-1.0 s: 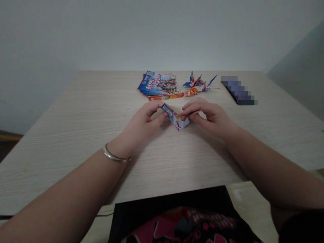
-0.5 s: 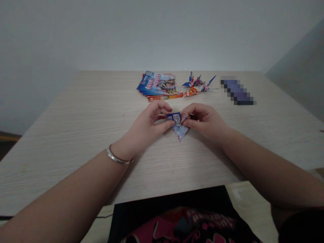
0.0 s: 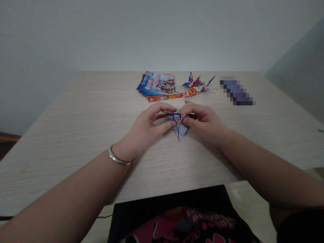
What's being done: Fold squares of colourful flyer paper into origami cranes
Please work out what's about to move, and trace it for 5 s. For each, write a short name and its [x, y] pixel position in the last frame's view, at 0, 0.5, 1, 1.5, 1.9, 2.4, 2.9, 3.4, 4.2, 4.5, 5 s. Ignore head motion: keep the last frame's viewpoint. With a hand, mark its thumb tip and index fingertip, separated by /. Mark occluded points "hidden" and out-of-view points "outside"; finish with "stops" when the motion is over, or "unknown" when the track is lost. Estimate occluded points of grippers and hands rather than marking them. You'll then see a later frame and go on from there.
partly folded colourful flyer paper square: [179, 126] [180, 127] [180, 126] [178, 108] [175, 115] [173, 116] [173, 120] [172, 120] [169, 113] [170, 117] [169, 114]
left hand: [175, 124]/[175, 114] [176, 126]/[177, 115] [177, 125]/[182, 116] [168, 116]/[171, 115] [171, 122]/[172, 121] [168, 120]/[172, 121] [168, 117]/[173, 114] [171, 120]/[173, 116] [171, 123]/[168, 93] [170, 119]/[171, 114] [172, 119]/[171, 101]
right hand: [178, 120]/[179, 122] [175, 126]/[183, 117] [174, 126]/[183, 114] [180, 126]/[185, 113] [177, 119]/[175, 115] [176, 119]/[174, 115] [178, 117]/[174, 116] [179, 117]/[175, 119] [180, 118]/[179, 117] [179, 118]/[173, 118] [184, 113]/[180, 112]

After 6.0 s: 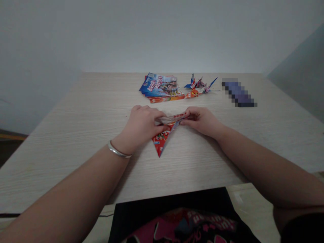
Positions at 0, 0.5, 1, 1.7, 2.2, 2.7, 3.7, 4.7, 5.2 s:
partly folded colourful flyer paper square: [164, 132] [165, 122] [176, 112] [176, 107] [180, 107] [179, 109] [178, 109] [178, 106] [177, 106]
left hand: [164, 123]/[161, 122] [156, 114]/[158, 112] [172, 115]/[174, 114] [173, 117]/[176, 116] [171, 117]/[173, 115] [174, 119]/[175, 119] [176, 120]/[173, 122] [174, 119]/[169, 123] [172, 120]/[167, 123]
right hand: [179, 125]/[183, 123] [183, 118]/[185, 117] [186, 113]/[182, 114] [183, 115]/[184, 112] [184, 117]/[184, 116] [181, 118]/[181, 117] [176, 121]/[180, 122] [179, 119]/[180, 121] [180, 117]/[180, 118]

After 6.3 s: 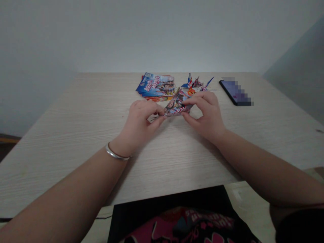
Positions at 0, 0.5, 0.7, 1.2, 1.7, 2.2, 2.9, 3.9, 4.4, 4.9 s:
partly folded colourful flyer paper square: [178, 103] [175, 112] [175, 112] [175, 111] [177, 105] [171, 107] [173, 116] [173, 120] stops
left hand: [164, 116]/[163, 118] [160, 114]/[161, 112] [165, 114]/[165, 116] [164, 114]/[163, 114] [160, 111]/[159, 97] [163, 115]/[155, 91] [166, 129]/[169, 127] [169, 135]/[169, 134] [169, 134]/[171, 131] [169, 131]/[170, 133]
right hand: [183, 112]/[182, 105] [184, 111]/[187, 91] [180, 115]/[182, 96] [182, 115]/[182, 100] [186, 110]/[186, 92] [183, 114]/[187, 89] [183, 116]/[181, 118] [184, 124]/[180, 127] [179, 128]/[180, 133] [179, 131]/[179, 133]

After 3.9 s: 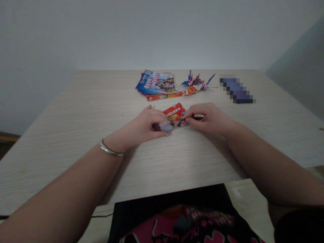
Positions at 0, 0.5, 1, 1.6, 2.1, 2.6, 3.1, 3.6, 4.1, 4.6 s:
left hand: [170, 133]/[170, 132] [170, 132]/[172, 129] [170, 128]/[170, 130] [170, 129]/[169, 130] [170, 131]/[170, 134] [170, 132]/[175, 129] [171, 135]/[179, 129] [171, 134]/[182, 126] [170, 137]/[173, 126] [171, 140]/[175, 125]
right hand: [185, 121]/[181, 125] [180, 126]/[180, 130] [180, 128]/[180, 130] [180, 126]/[182, 125] [178, 125]/[181, 102] [181, 115]/[181, 99] [179, 111]/[183, 101] [180, 110]/[181, 103] [181, 110]/[183, 102] [180, 111]/[179, 107]

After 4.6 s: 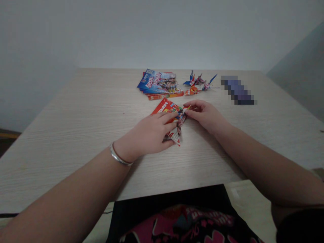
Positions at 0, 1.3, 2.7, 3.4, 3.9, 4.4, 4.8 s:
partly folded colourful flyer paper square: [172, 116] [173, 117] [173, 111] [174, 109] [173, 116] [173, 112] [174, 111]
left hand: [175, 141]/[178, 126] [173, 135]/[173, 124] [175, 130]/[174, 124] [174, 123]/[168, 123] [176, 122]/[173, 91] [175, 132]/[179, 125] [175, 148]/[178, 126]
right hand: [184, 112]/[183, 108] [181, 115]/[182, 107] [179, 112]/[180, 107] [178, 114]/[182, 111] [176, 118]/[181, 112] [180, 114]/[188, 113] [186, 111]/[192, 112]

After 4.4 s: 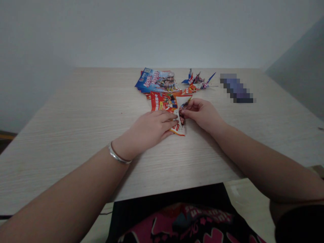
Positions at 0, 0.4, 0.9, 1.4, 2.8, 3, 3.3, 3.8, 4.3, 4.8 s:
partly folded colourful flyer paper square: [171, 110] [172, 109] [170, 109] [171, 113] [175, 106] [171, 106] [171, 103] [172, 103] [176, 101] [184, 93]
left hand: [173, 130]/[178, 123] [173, 147]/[177, 125] [173, 139]/[170, 116] [177, 133]/[169, 96] [168, 114]/[169, 111] [166, 111]/[168, 105] [166, 110]/[165, 108] [172, 121]/[166, 91] [170, 118]/[170, 93] [172, 117]/[164, 84]
right hand: [178, 112]/[186, 111] [184, 109]/[190, 110] [182, 111]/[187, 111] [185, 117]/[183, 117] [183, 112]/[190, 105] [185, 109]/[185, 107] [183, 115]/[180, 110] [184, 109]/[185, 109] [187, 102]/[191, 99] [197, 94]/[200, 90]

